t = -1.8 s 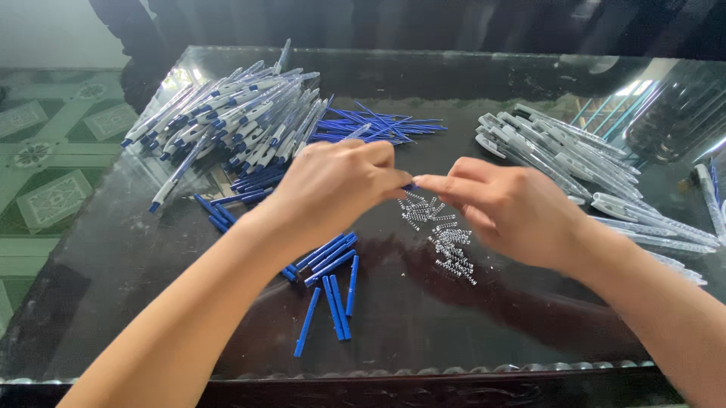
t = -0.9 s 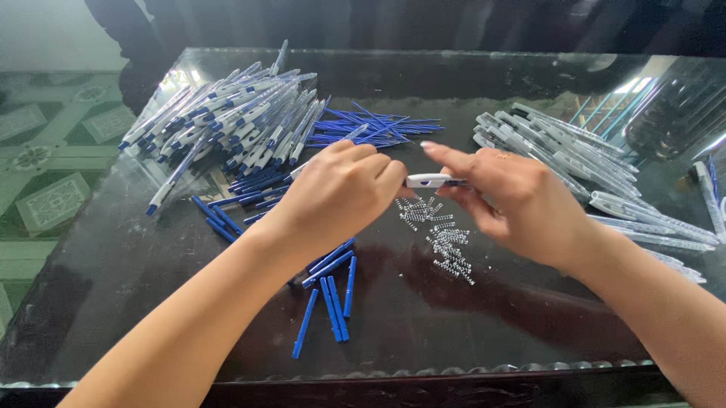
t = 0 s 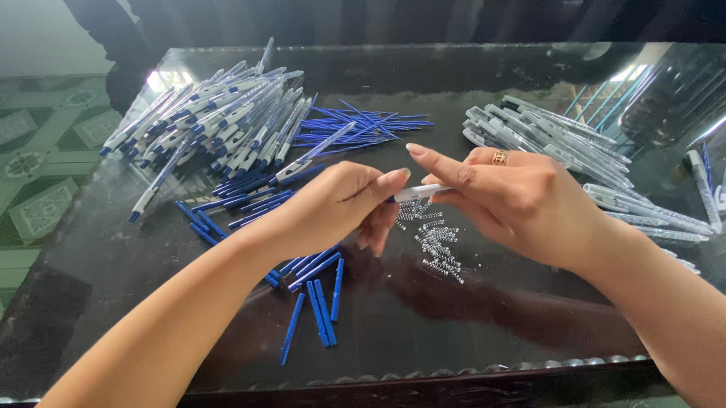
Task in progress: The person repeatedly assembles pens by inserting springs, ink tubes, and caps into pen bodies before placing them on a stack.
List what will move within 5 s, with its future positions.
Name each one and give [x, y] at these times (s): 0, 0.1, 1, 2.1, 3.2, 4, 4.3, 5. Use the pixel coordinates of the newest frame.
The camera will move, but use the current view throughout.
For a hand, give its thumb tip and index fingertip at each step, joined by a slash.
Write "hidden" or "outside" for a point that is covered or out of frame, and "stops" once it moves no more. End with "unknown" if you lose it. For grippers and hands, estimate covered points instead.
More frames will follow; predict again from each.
clear and white pen body: [442, 189] [446, 193] [454, 184] [253, 63] hidden hidden hidden hidden
clear and white pen body: hidden hidden hidden hidden [536, 153] [453, 184] [449, 184] [460, 159]
small metal spring: hidden hidden hidden hidden [392, 200] [398, 186] [406, 186] hidden
left hand: [408, 174]/[385, 235] [409, 175]/[375, 228] [400, 195]/[388, 187] [225, 74]/[207, 81] [386, 207]/[396, 195] [382, 193]/[384, 189] [390, 189]/[395, 185] [331, 153]/[321, 157]
right hand: [438, 199]/[420, 154] [441, 198]/[425, 161] [455, 200]/[435, 141] [490, 173]/[489, 130] [505, 141]/[512, 146] [433, 190]/[438, 195] [428, 193]/[427, 191] [453, 151]/[422, 124]

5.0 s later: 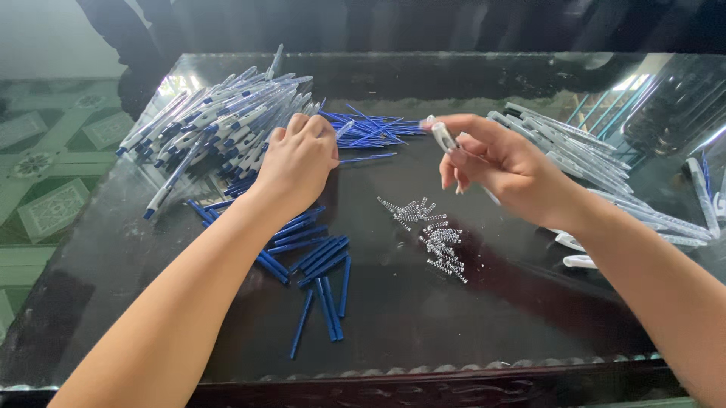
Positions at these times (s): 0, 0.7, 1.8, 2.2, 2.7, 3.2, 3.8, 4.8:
clear and white pen body: [463, 162] [474, 160] [462, 183] [462, 186] [459, 187] [460, 172] [461, 173] [442, 179]
thin blue ink tube: [363, 159] [397, 151] [398, 172] [397, 176] [395, 179] [395, 155] [395, 158] hidden
blue pen cap: hidden hidden hidden hidden [273, 182] [322, 153] [346, 157] [400, 178]
left hand: [336, 156]/[328, 160] [331, 157]/[349, 152] [270, 175]/[266, 177] [259, 187]/[255, 189] [257, 190]/[257, 188] [322, 157]/[309, 164] [338, 156]/[328, 174] [387, 180]/[399, 177]
right hand: [456, 154]/[426, 128] [457, 167]/[430, 148] [464, 185]/[412, 170] [459, 188]/[410, 174] [467, 191]/[409, 176] [489, 177]/[421, 154] [485, 182]/[416, 155] [447, 186]/[413, 164]

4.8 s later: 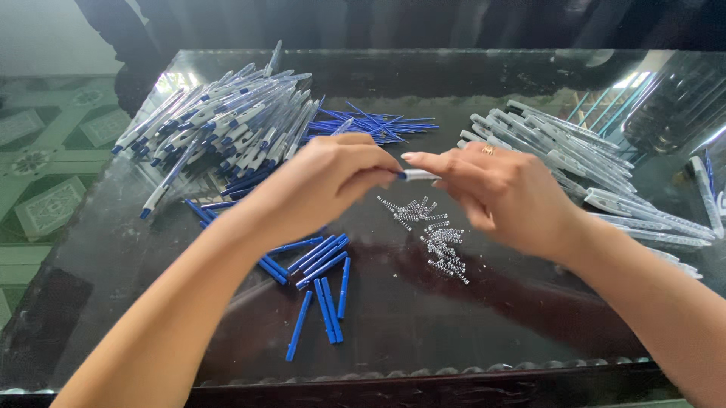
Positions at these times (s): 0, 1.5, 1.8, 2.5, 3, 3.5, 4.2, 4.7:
clear and white pen body: [442, 176] [445, 184] [351, 103] hidden hidden hidden hidden hidden
clear and white pen body: hidden hidden hidden [485, 159] [456, 182] [452, 188] [466, 174] [476, 188]
small metal spring: hidden hidden hidden hidden [389, 196] [398, 194] [387, 192] [406, 191]
left hand: [387, 176]/[399, 174] [417, 193]/[411, 189] [289, 116]/[307, 123] [354, 169]/[359, 161] [376, 205]/[373, 206] [382, 193]/[378, 200] [378, 202]/[376, 195] [333, 158]/[330, 161]
right hand: [447, 183]/[413, 161] [449, 175]/[437, 181] [473, 159]/[475, 97] [472, 153]/[469, 154] [436, 185]/[438, 194] [422, 193]/[421, 192] [449, 170]/[416, 166] [458, 156]/[420, 134]

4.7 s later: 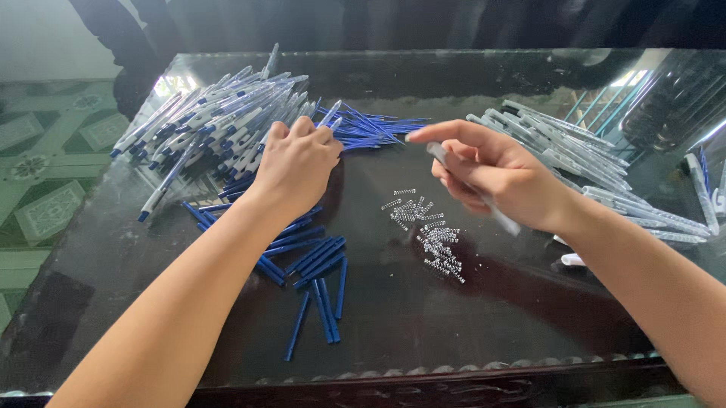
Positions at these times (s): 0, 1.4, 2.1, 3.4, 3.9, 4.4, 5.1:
clear and white pen body: [473, 188] [451, 186] [448, 186] [487, 157] [474, 173] [473, 176] [463, 187]
small metal spring: hidden [406, 206] [388, 190] hidden hidden hidden hidden
thin blue ink tube: hidden [393, 163] [393, 163] [391, 166] [400, 175] [415, 173] [403, 185]
left hand: [332, 160]/[329, 163] [401, 205]/[389, 199] [379, 194]/[380, 192] [314, 173]/[335, 171] [329, 167]/[349, 173] [352, 227]/[331, 215] [342, 245]/[334, 234]
right hand: [455, 157]/[417, 135] [423, 192]/[426, 186] [421, 195]/[411, 193] [500, 163]/[445, 158] [476, 180]/[420, 174] [455, 177]/[422, 175] [440, 186]/[408, 185]

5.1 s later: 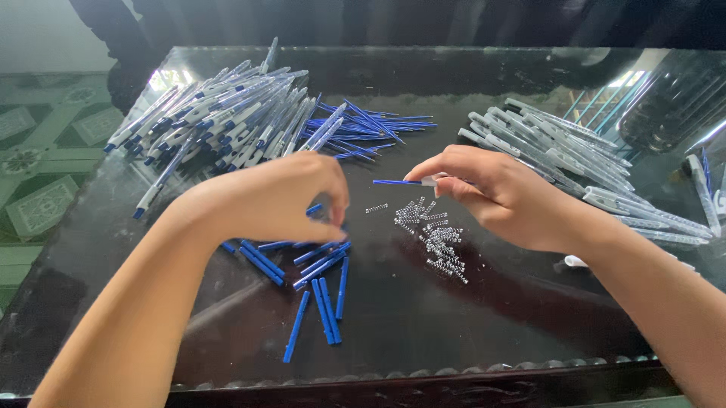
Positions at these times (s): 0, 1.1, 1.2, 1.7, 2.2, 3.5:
clear and white pen body: [465, 185] [465, 190] [465, 190] [453, 191] [453, 176] [447, 187]
blue pen cap: [315, 210] [366, 185] [365, 183] [383, 185] [400, 177] [397, 183]
left hand: [343, 242]/[335, 232] [361, 191]/[362, 192] [360, 189]/[360, 193] [385, 186]/[384, 189] [394, 182]/[423, 172] [404, 200]/[384, 197]
right hand: [442, 184]/[410, 183] [454, 188]/[409, 179] [454, 188]/[410, 179] [456, 203]/[407, 183] [434, 185]/[425, 166] [436, 200]/[424, 157]

